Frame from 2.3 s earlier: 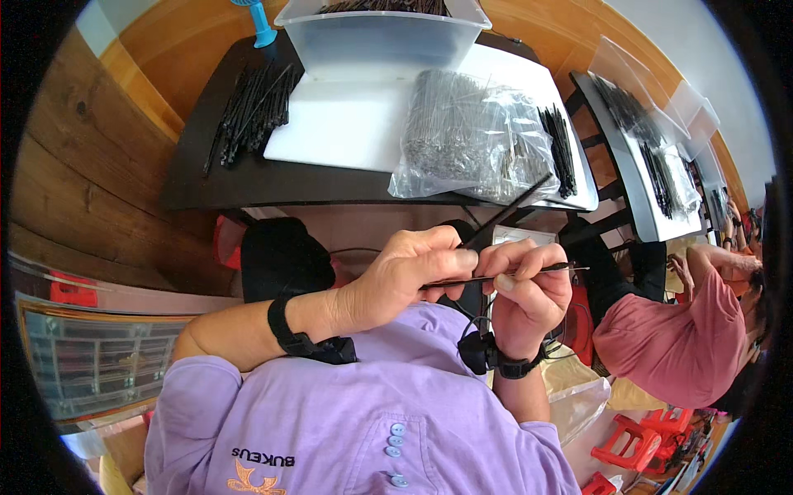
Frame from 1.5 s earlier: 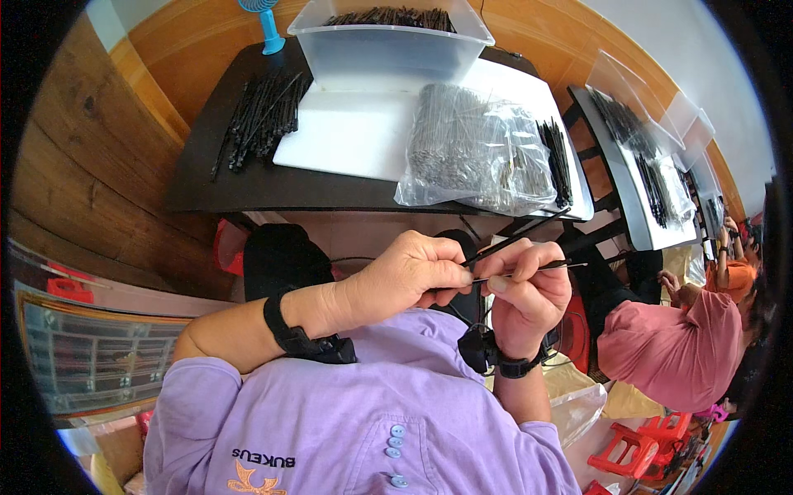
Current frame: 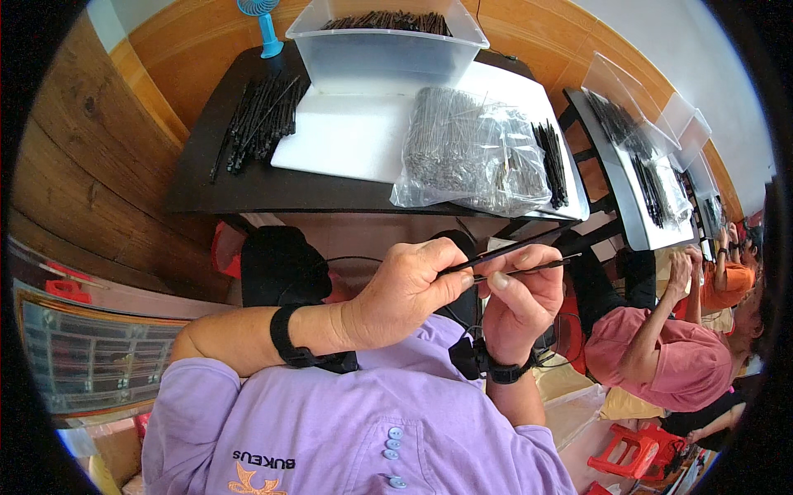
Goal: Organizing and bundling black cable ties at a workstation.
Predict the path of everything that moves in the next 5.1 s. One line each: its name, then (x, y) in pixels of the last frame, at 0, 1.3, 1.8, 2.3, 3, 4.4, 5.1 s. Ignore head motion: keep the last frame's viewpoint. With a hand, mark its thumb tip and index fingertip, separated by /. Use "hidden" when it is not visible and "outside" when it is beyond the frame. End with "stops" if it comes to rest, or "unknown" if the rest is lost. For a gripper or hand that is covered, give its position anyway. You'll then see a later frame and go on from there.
black hinged rod: (496, 262) (487, 254) (487, 248) (493, 259) (492, 263) (493, 250) (489, 248)
left hand: (471, 278)/(464, 272) (456, 286)/(444, 276) (460, 278)/(452, 272) (461, 276)/(456, 275) (456, 278)/(454, 284) (453, 264)/(445, 274) (450, 265)/(442, 270)
right hand: (499, 276)/(526, 260) (482, 278)/(488, 263) (488, 271)/(496, 257) (490, 276)/(513, 261) (489, 277)/(513, 265) (486, 268)/(487, 259) (482, 265)/(488, 259)

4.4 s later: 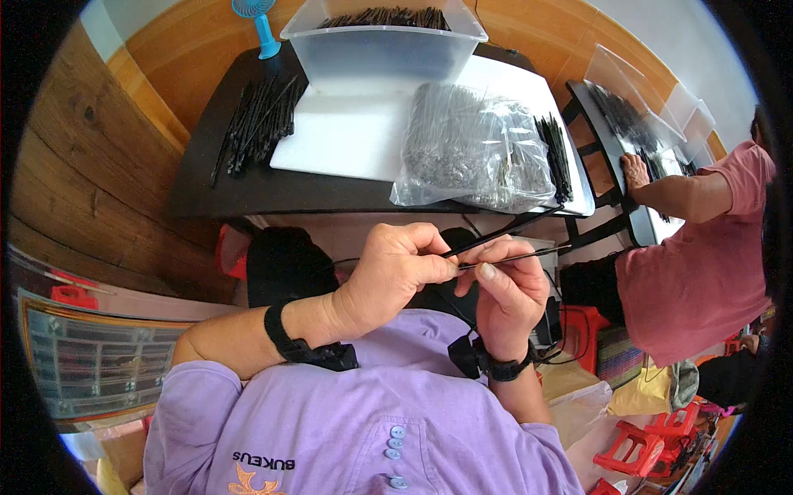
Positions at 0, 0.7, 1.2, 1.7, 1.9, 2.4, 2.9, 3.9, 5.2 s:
black hinged rod: (496, 247) (491, 246) (492, 246) (481, 233) (472, 219) (451, 209) (448, 211) (466, 233) (493, 229)
left hand: (455, 263)/(447, 272) (452, 263)/(444, 269) (452, 265)/(444, 270) (439, 251)/(429, 257) (433, 241)/(422, 248) (424, 241)/(422, 244) (422, 244)/(421, 249) (425, 259)/(423, 265) (456, 265)/(459, 274)
right hand: (489, 266)/(489, 257) (485, 263)/(491, 256) (483, 266)/(490, 257) (476, 252)/(480, 239) (471, 231)/(474, 217) (474, 222)/(468, 212) (469, 221)/(464, 210) (455, 250)/(468, 236) (495, 240)/(497, 230)

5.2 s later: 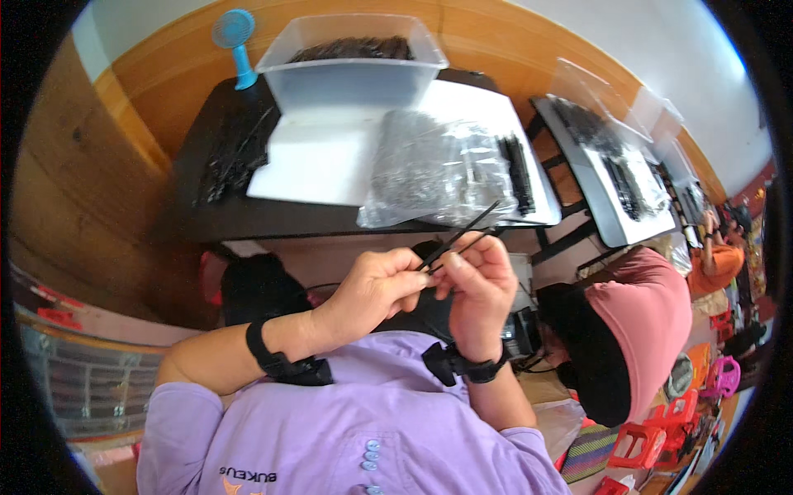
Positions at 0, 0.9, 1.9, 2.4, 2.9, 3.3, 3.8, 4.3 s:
bundle of black rods: (515, 173) (519, 186) (531, 190) (527, 177) (540, 196) (539, 184) (555, 125) (558, 146)
left hand: (423, 279)/(427, 287) (549, 163)/(529, 161) (544, 150)/(533, 154) (521, 141)/(505, 141) (548, 170)/(537, 169) (561, 164)/(551, 172) (577, 119)/(571, 119) (577, 158)/(573, 151)
right hand: (458, 254)/(460, 244) (531, 188)/(533, 181) (518, 188)/(536, 174) (522, 179)/(523, 173) (535, 199)/(540, 196) (531, 198)/(542, 186) (537, 152)/(564, 136) (539, 167)/(563, 145)

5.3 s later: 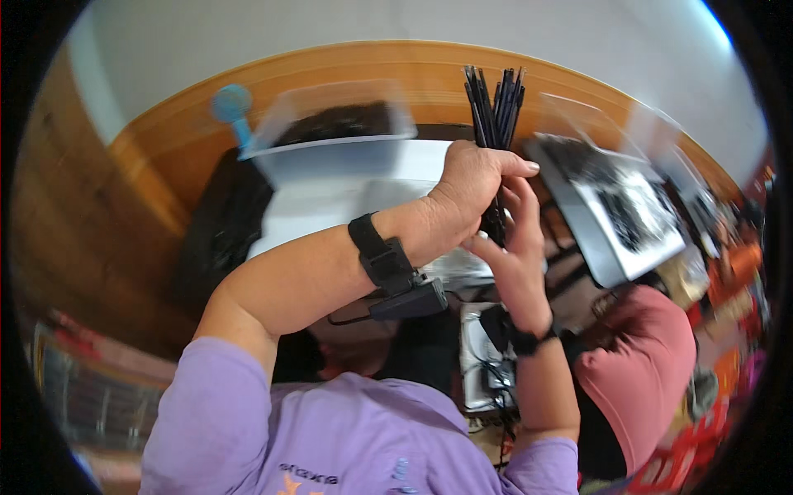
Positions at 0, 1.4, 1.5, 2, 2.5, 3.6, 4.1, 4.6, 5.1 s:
bundle of black rods: (494, 155) (267, 238) (270, 239) (276, 237) (257, 224) (282, 229) stops
clear plastic bin of rods: (331, 134) (308, 133) (310, 138) (343, 134) stops
thin metal wire: hidden hidden hidden hidden hidden hidden hidden (476, 237) (499, 258)
left hand: (526, 163)/(519, 172) (301, 224)/(306, 200) (286, 234)/(289, 207) (283, 241)/(287, 220) (266, 216)/(264, 209) (273, 226)/(266, 197) (226, 235)/(224, 234) (251, 237)/(253, 228) (216, 209)/(204, 201)
right hand: (469, 232)/(507, 175) (371, 139)/(385, 145) (375, 143)/(386, 148) (418, 159)/(418, 139) (431, 276)/(433, 259) (434, 248)/(427, 238) (447, 241)/(444, 234) (490, 243)/(488, 237) (516, 266)/(510, 257)

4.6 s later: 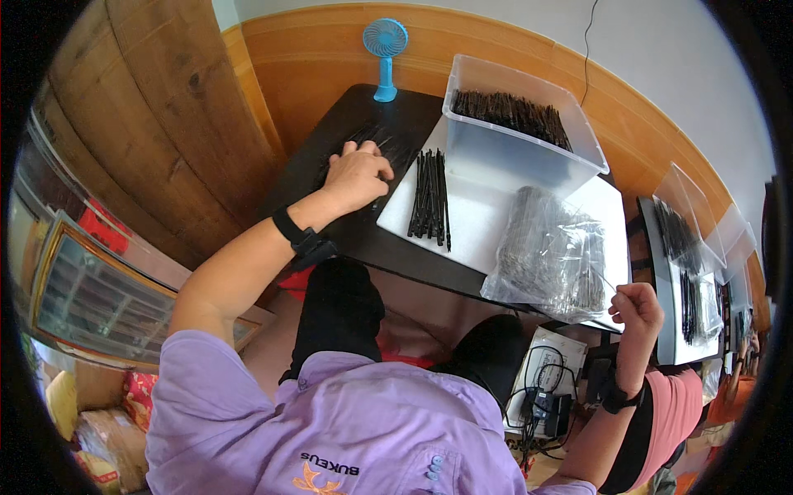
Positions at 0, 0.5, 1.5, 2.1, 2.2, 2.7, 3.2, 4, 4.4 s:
thin metal wire: (611, 287) (613, 311) (613, 332) (598, 293) (601, 292) (609, 291) (579, 275) (553, 232) (563, 219)
left hand: (382, 190)/(385, 180) (346, 145)/(331, 130) (316, 151)/(309, 153) (314, 155)/(309, 159) (315, 157)/(309, 160) (317, 149)/(309, 156) (324, 157)/(316, 162) stops
right hand: (619, 297)/(620, 292) (623, 324)/(622, 314) (626, 338)/(618, 342) (602, 297)/(602, 300) (606, 297)/(604, 300) (615, 301)/(616, 305) (591, 278)/(597, 282) (553, 229)/(567, 241) (569, 226)/(577, 238)

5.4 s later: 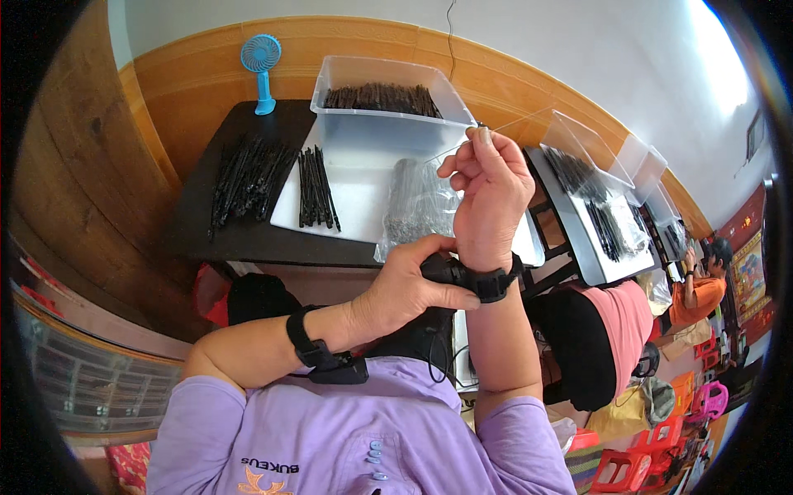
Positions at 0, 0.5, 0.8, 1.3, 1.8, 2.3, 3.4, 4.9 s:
thin metal wire: (486, 132) (382, 149) (279, 242) (258, 260) (334, 288) (384, 304) (338, 315) (443, 258)
black hinged rod: hidden hidden hidden hidden hidden hidden (209, 166) (428, 275)
left hand: (471, 309)/(466, 259) (376, 295)/(399, 294) (381, 287)/(404, 279) (406, 328)/(400, 314) (412, 301)/(408, 307) (213, 175)/(210, 179) (205, 174)/(205, 178) (398, 300)/(404, 304)
right hand: (484, 133)/(474, 140) (367, 167)/(357, 177) (280, 237)/(280, 245) (256, 303)/(257, 313) (317, 262)/(311, 266) (390, 299)/(392, 297) (351, 315)/(353, 311) (445, 257)/(444, 257)

